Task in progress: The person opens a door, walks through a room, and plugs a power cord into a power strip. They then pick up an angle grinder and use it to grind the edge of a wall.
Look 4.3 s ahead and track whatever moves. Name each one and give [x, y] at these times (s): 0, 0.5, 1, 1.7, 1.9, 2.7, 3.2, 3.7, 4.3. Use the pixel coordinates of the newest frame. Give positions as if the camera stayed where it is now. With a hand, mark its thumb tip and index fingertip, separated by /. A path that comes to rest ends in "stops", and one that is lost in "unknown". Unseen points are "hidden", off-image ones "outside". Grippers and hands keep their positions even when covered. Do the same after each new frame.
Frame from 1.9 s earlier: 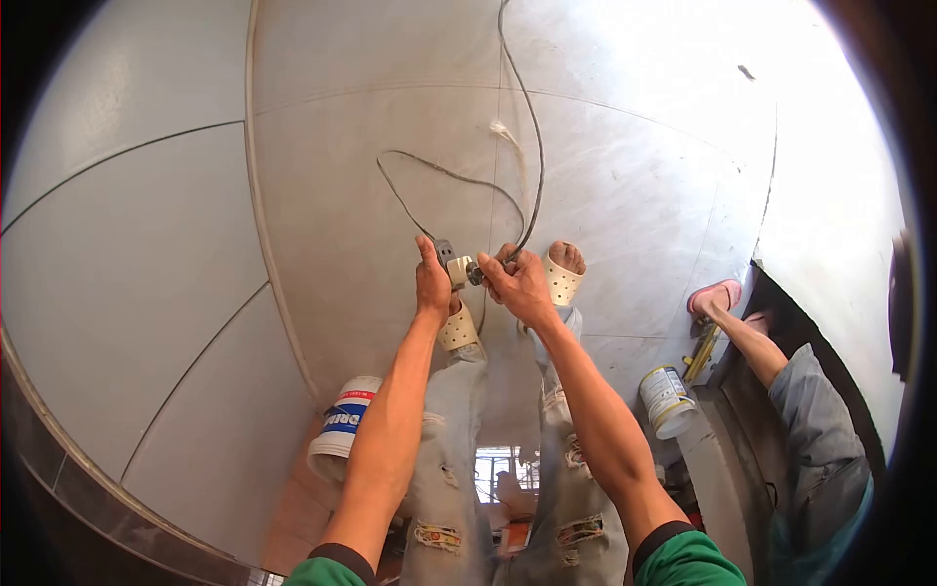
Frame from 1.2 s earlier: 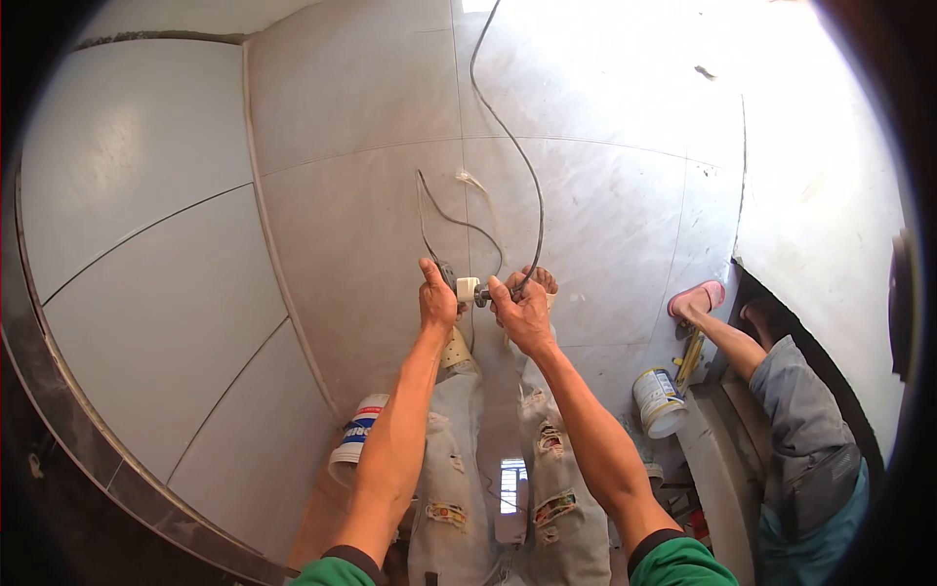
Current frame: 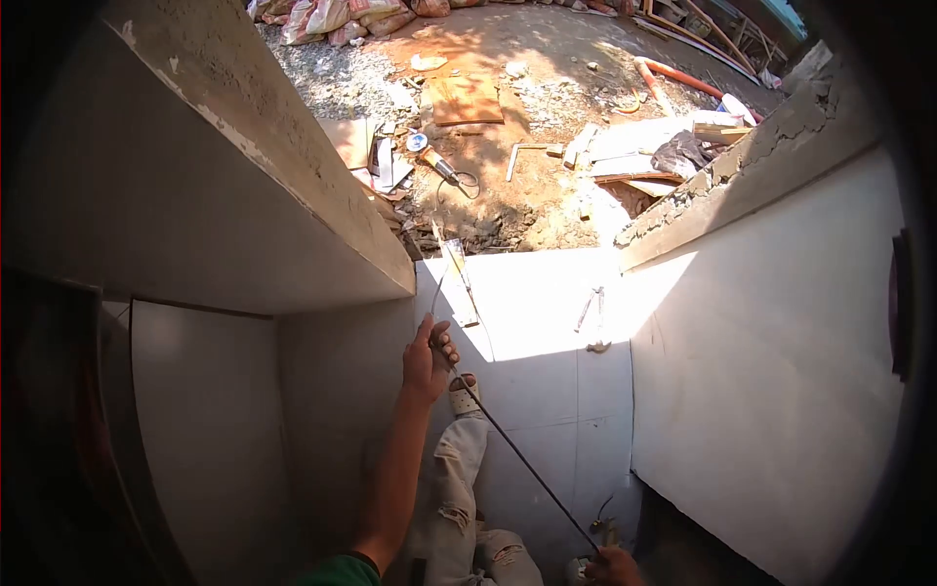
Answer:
orange angle grinder with blue disc: [433, 158] [433, 158] [433, 158] [422, 142] [442, 144] [609, 555] outside outside hidden
black power cord with white plug: [520, 454] [565, 238] [516, 219] [549, 223] [572, 215] outside outside hidden hidden
left hand: [425, 316]/[444, 324] [516, 206]/[510, 211] [471, 178]/[470, 184] [426, 127]/[423, 140] [446, 129]/[436, 141] outside/[620, 581] outside outside unknown
right hand: [589, 567]/[596, 564] [614, 265]/[603, 272] [530, 227]/[529, 232] [566, 234]/[564, 243] [571, 229]/[566, 236] [613, 563]/[620, 542] outside unknown

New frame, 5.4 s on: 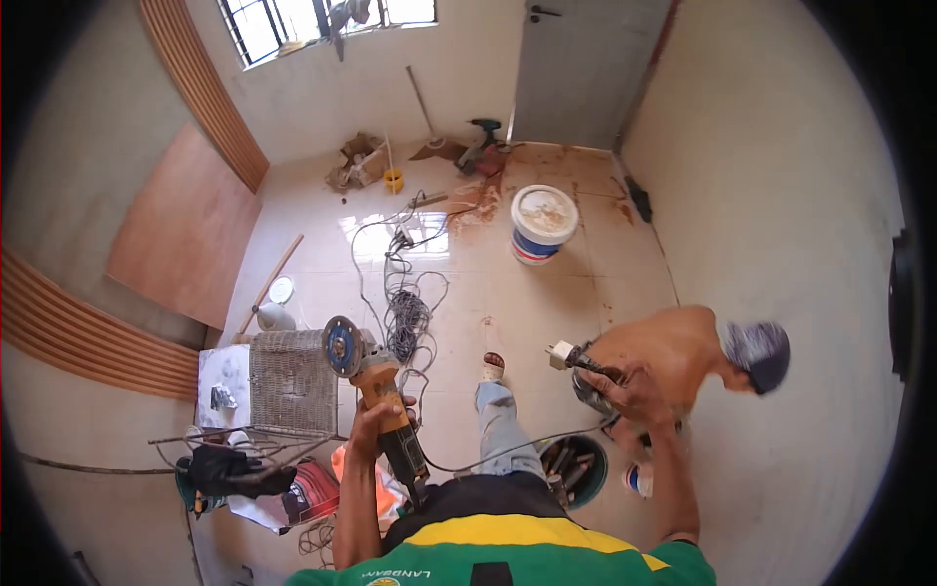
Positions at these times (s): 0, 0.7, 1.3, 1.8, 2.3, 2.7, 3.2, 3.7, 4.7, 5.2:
orange angle grinder with blue disc: [384, 403] [407, 178] [426, 202] [432, 200] [432, 206] [428, 200] [419, 173] [397, 91] [482, 76] [490, 82]
black power cord with white plug: [574, 357] [485, 171] [449, 187] [442, 191] [438, 197] [458, 184] stops
gray paneled door: [583, 70] [583, 70] [583, 70] [583, 70] [583, 70] [583, 70] [583, 70] [583, 70] [600, 14] outside
left hand: [395, 409]/[399, 392] [417, 175]/[417, 180] [435, 195]/[437, 202] [438, 193]/[439, 199] [438, 199]/[440, 205] [436, 192]/[440, 200] [428, 170]/[433, 180] [404, 92]/[401, 98] [492, 78]/[488, 81] [503, 87]/[495, 89]
right hand: [590, 380]/[603, 377] [487, 163]/[497, 172] [450, 185]/[451, 185] [443, 189]/[445, 190] [435, 196]/[438, 197] [455, 183]/[457, 186] [479, 183]/[485, 189] [548, 205]/[552, 215] [548, 15]/[555, 9] [541, 19]/[550, 19]

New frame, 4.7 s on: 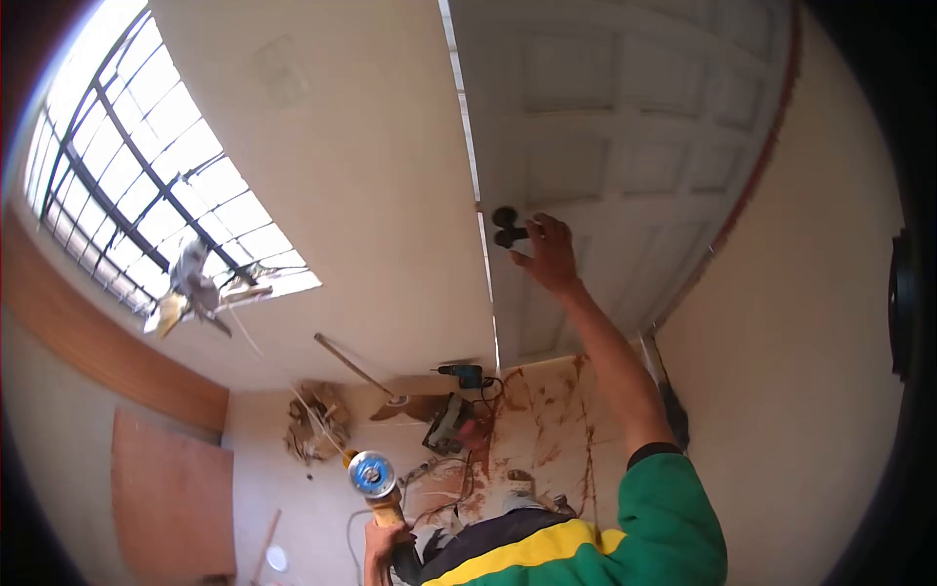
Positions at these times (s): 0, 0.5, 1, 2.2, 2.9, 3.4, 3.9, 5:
orange angle grinder with blue disc: [388, 516] [411, 495] [398, 497] [392, 546] [399, 526] [438, 482] [511, 439] [544, 365]
gray paneled door: [622, 161] [621, 101] [632, 93] [606, 189] [624, 226] [761, 335] [731, 402] [731, 402]
left hand: [405, 525]/[401, 522] [432, 514]/[422, 507] [420, 523]/[416, 520] [410, 553]/[404, 548] [417, 541]/[411, 533] [447, 503]/[446, 495] [519, 455]/[522, 451] [551, 394]/[536, 392]
right hand: [513, 253]/[528, 224] [499, 245]/[520, 232] [497, 238]/[520, 236] [492, 230]/[518, 230] [543, 316]/[563, 314] [706, 448]/[720, 440] [697, 522]/[693, 521] [540, 364]/[533, 367]

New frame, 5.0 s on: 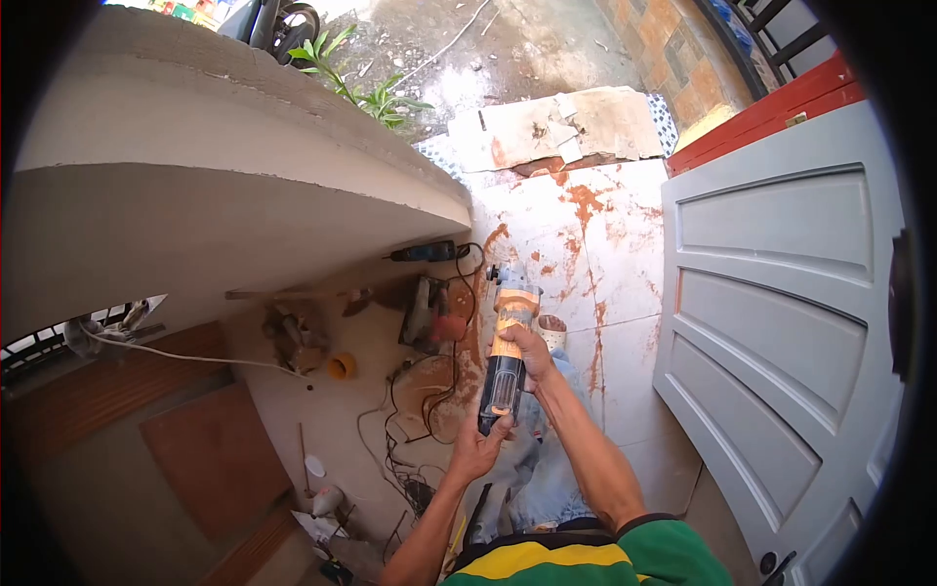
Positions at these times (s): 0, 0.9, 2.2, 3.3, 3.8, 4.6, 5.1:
orange angle grinder with blue disc: [511, 337] [516, 316] [609, 269] [541, 323] [505, 295] [459, 244] [461, 246]
left hand: [515, 417]/[497, 387] [456, 356]/[450, 315] [608, 312]/[592, 305] [552, 389]/[550, 379] [540, 357]/[524, 350] [503, 295]/[478, 296] [499, 297]/[475, 297]
right hand: [503, 335]/[494, 333] [506, 315]/[503, 314] [606, 269]/[597, 272] [533, 317]/[528, 325] [499, 302]/[501, 301] [453, 259]/[455, 257] [454, 259]/[457, 261]

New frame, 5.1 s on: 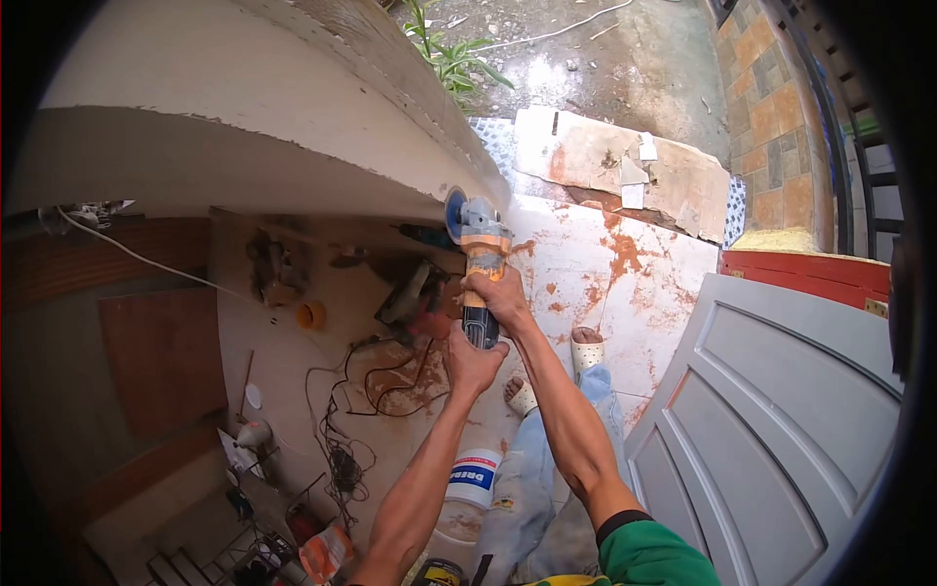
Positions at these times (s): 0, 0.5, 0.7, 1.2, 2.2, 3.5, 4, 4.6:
orange angle grinder with blue disc: [483, 267] [491, 271] [478, 265] [481, 268] [466, 277] [474, 269] [490, 262] [479, 260]
left hand: [501, 344]/[474, 330] [505, 351]/[479, 337] [504, 354]/[476, 339] [502, 348]/[477, 333] [490, 365]/[460, 347] [488, 354]/[464, 339] [501, 337]/[477, 326] [503, 343]/[477, 329]
right hand: [468, 281]/[470, 281] [475, 287]/[479, 281] [463, 289]/[468, 280] [466, 286]/[469, 279] [450, 297]/[457, 286] [456, 288]/[460, 283] [474, 275]/[477, 273] [463, 280]/[467, 271]

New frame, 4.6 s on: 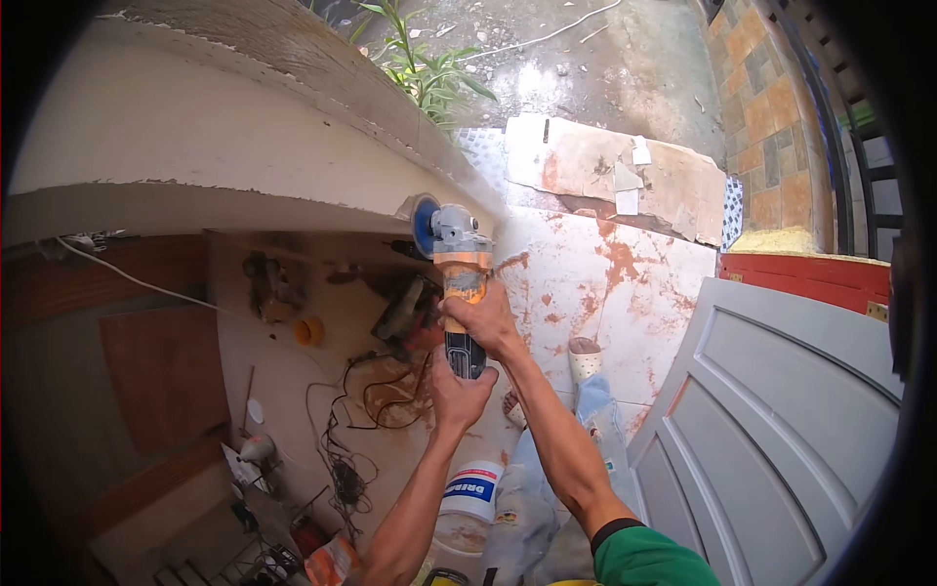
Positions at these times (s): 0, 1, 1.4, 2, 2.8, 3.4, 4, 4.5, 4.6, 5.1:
orange angle grinder with blue disc: [463, 283] [472, 271] [483, 272] [454, 273] [473, 264] [454, 274] [465, 265] [474, 259] [475, 259] [483, 264]
left hand: [490, 366]/[463, 351] [493, 348]/[468, 337] [499, 341]/[478, 333] [480, 365]/[454, 352] [491, 340]/[469, 330] [485, 367]/[455, 352] [491, 353]/[467, 341] [499, 340]/[474, 329] [500, 338]/[475, 327] [500, 331]/[479, 324]
right hand: [447, 304]/[451, 294] [457, 285]/[460, 288] [468, 282]/[471, 282] [436, 294]/[445, 283] [457, 277]/[461, 277] [437, 295]/[444, 288] [446, 280]/[451, 277] [458, 274]/[462, 275] [460, 273]/[464, 274] [469, 272]/[472, 274]

